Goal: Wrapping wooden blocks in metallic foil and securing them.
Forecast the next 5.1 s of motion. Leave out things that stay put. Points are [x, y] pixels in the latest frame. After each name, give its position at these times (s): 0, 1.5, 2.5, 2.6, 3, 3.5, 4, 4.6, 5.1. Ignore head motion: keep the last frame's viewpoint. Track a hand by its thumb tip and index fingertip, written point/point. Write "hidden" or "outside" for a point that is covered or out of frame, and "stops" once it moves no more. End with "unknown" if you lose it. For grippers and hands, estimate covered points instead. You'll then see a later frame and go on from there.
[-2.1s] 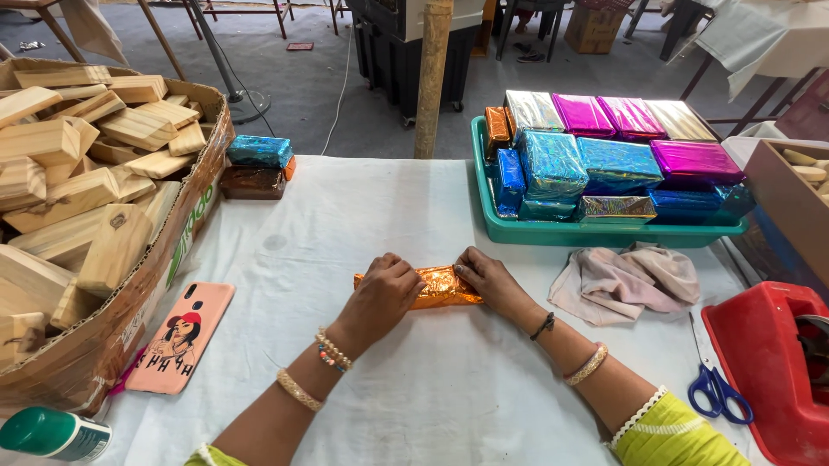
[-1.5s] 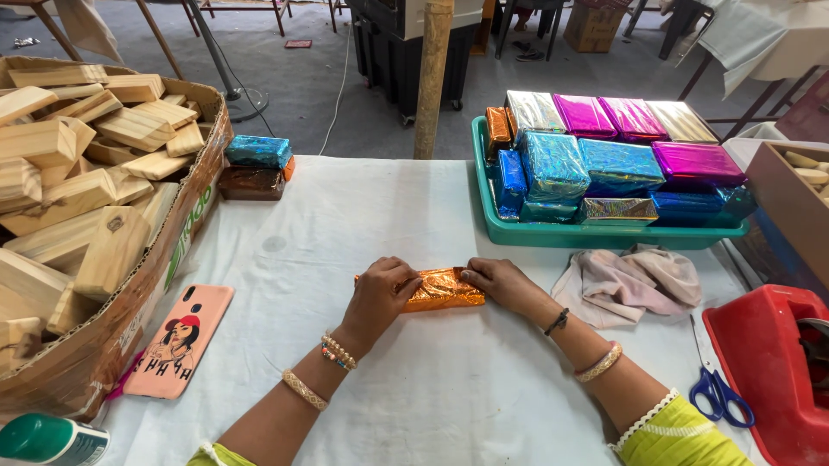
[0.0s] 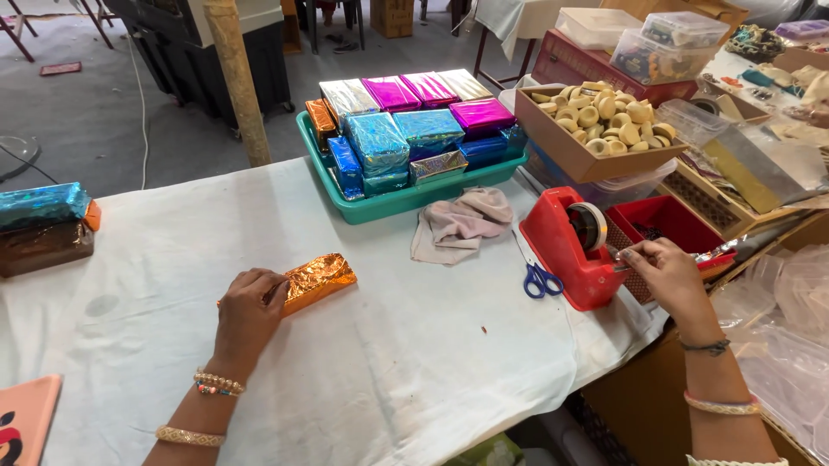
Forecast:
block wrapped in orange foil: [295, 289] [296, 287] [296, 288] [294, 287] [296, 288] [296, 289] [295, 286] [294, 282] [256, 241]
left hand: [285, 283]/[283, 280] [285, 282]/[284, 284] [287, 282]/[284, 280] [287, 282]/[285, 281] [285, 282]/[282, 283] [286, 282]/[282, 284] [288, 283]/[283, 272] [307, 301]/[291, 261] [273, 269]/[221, 240]
right hand: [627, 254]/[627, 252] [384, 271]/[387, 269] [293, 271]/[294, 265] [291, 269]/[293, 267] [295, 265]/[300, 268] [298, 266]/[294, 262] [317, 239]/[306, 247] [325, 253]/[318, 250] [297, 232]/[295, 224]

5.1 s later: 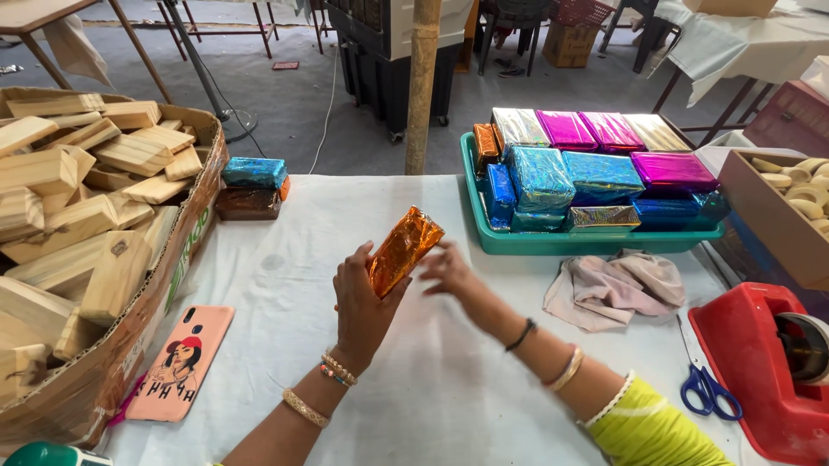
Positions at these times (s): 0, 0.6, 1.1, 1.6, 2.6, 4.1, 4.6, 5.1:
block wrapped in orange foil: [403, 251] [430, 269] [430, 273] [430, 276] [427, 275] [435, 278] stops
left hand: [409, 281]/[375, 243] [429, 288]/[395, 237] [438, 251]/[425, 221] [431, 248]/[429, 227] [419, 255]/[396, 250] [437, 255]/[420, 225] [435, 255]/[420, 233] [430, 255]/[425, 238]
right hand: [436, 251]/[434, 241] [440, 282]/[430, 252] [442, 266]/[438, 234] [438, 254]/[445, 231] [436, 260]/[440, 243] [430, 256]/[422, 226] [438, 244]/[440, 225] [436, 259]/[437, 237]

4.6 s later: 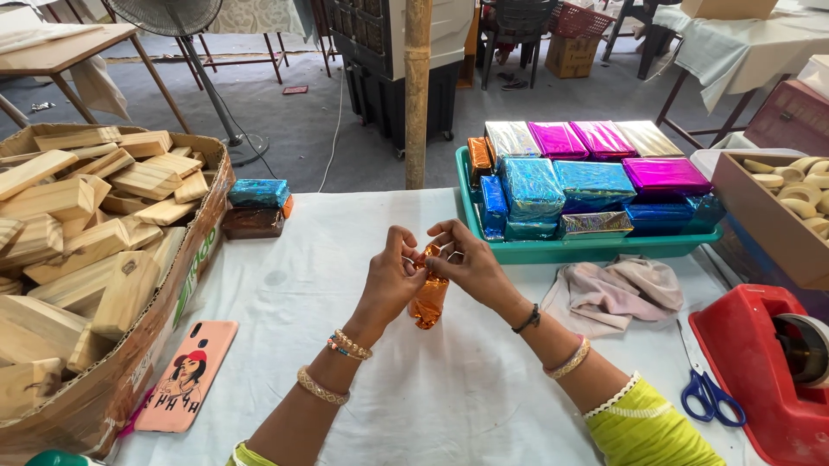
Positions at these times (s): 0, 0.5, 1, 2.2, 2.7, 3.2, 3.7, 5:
left hand: [429, 265]/[413, 244] [424, 266]/[419, 250] [421, 267]/[423, 259] [426, 286]/[428, 266] stops
right hand: [431, 255]/[433, 237] [430, 270]/[429, 248] [433, 282]/[433, 256] [446, 265]/[437, 251] [718, 311]/[726, 289] outside outside outside

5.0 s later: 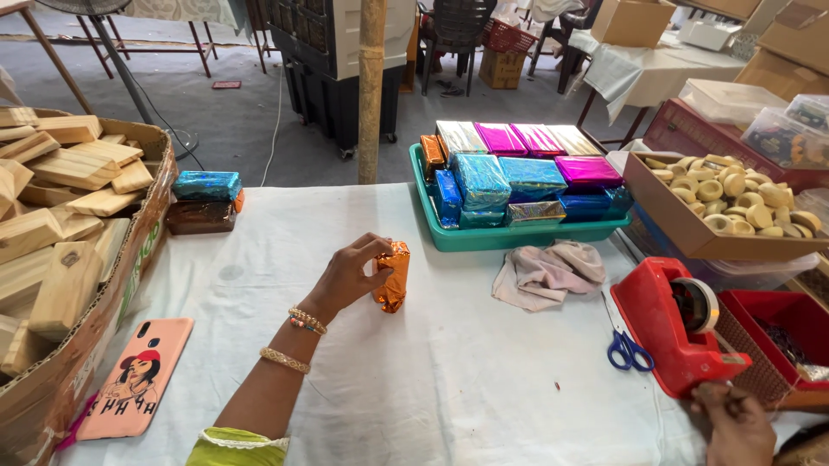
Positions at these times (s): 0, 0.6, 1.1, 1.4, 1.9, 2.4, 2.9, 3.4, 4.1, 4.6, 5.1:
block wrapped in orange foil: [391, 276] [389, 275] [388, 279] [388, 280] [388, 276] [387, 277] [385, 245] [395, 238] [385, 259] stops
left hand: [391, 271]/[391, 252] [391, 271]/[385, 255] [392, 272]/[385, 254] [393, 271]/[384, 251] [392, 269]/[388, 241] [389, 270]/[388, 250] [368, 237]/[356, 210] [381, 266]/[375, 241] [389, 272]/[384, 245] [389, 273]/[382, 247] [394, 278]/[379, 253]
right hand: [709, 387]/[709, 391] [443, 256]/[452, 258] [394, 246]/[403, 249] [391, 251]/[399, 249] [401, 254]/[394, 239] [396, 255]/[395, 241] [428, 221]/[417, 223] [400, 251]/[412, 210] [401, 239]/[395, 230] [404, 226]/[406, 214] [382, 263]/[400, 240]

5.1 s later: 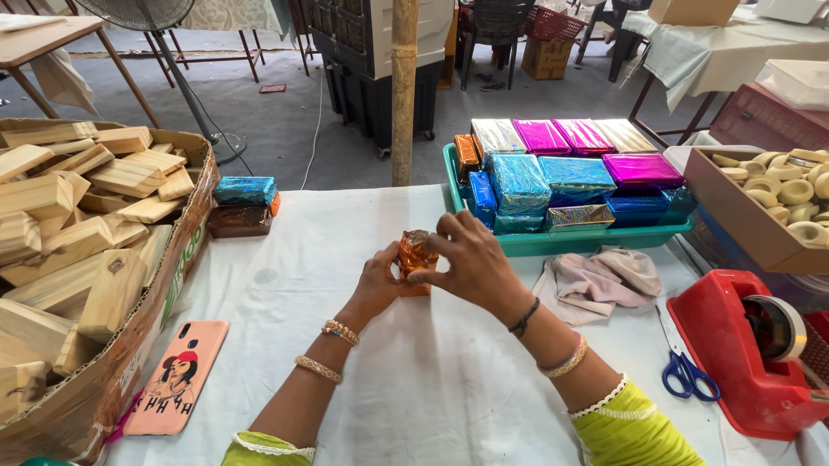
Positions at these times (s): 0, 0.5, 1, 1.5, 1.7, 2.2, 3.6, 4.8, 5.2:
left hand: [427, 284]/[413, 258] [428, 282]/[416, 259] [429, 267]/[422, 244] [429, 255]/[419, 250] [428, 256]/[419, 251] [423, 253]/[419, 245] [404, 240]/[413, 232] [400, 241]/[406, 237] [416, 245]/[409, 238]
right hand: [412, 272]/[431, 248] [430, 244]/[435, 235] [433, 267]/[432, 221] [427, 267]/[428, 228] [427, 265]/[428, 226] [445, 238]/[442, 222] [419, 261]/[429, 241] [425, 249]/[422, 240] [418, 253]/[423, 238]

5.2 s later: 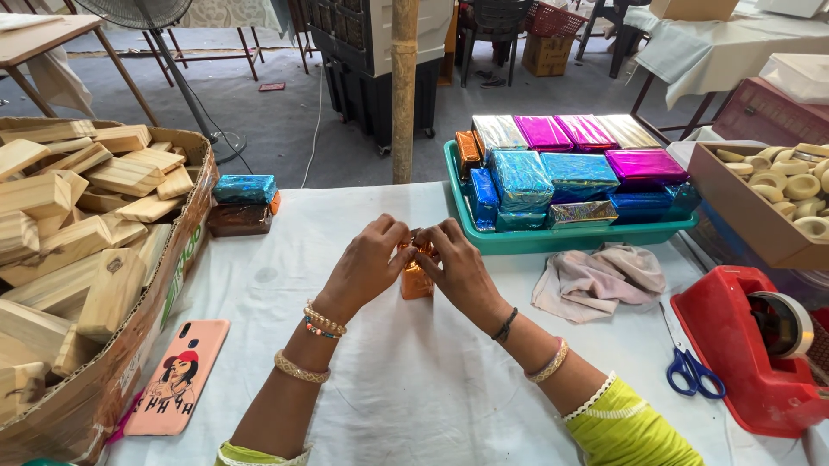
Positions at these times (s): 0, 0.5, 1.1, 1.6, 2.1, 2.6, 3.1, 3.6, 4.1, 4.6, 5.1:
left hand: [413, 245]/[405, 239] [419, 256]/[402, 226] [423, 254]/[421, 235] [425, 249]/[424, 243] [424, 246]/[424, 243] [426, 246]/[423, 243] [429, 246]/[424, 240] [427, 246]/[422, 243] [423, 245]/[422, 242] [409, 235]/[421, 240] [413, 264]/[397, 256]
right hand: [414, 254]/[419, 239] [419, 252]/[424, 235] [423, 253]/[432, 240] [427, 252]/[439, 229] [424, 257]/[441, 245] [426, 248]/[429, 233] [434, 245]/[428, 230] [446, 223]/[453, 217] [430, 250]/[435, 236] [424, 259]/[424, 244] [425, 257]/[419, 239]

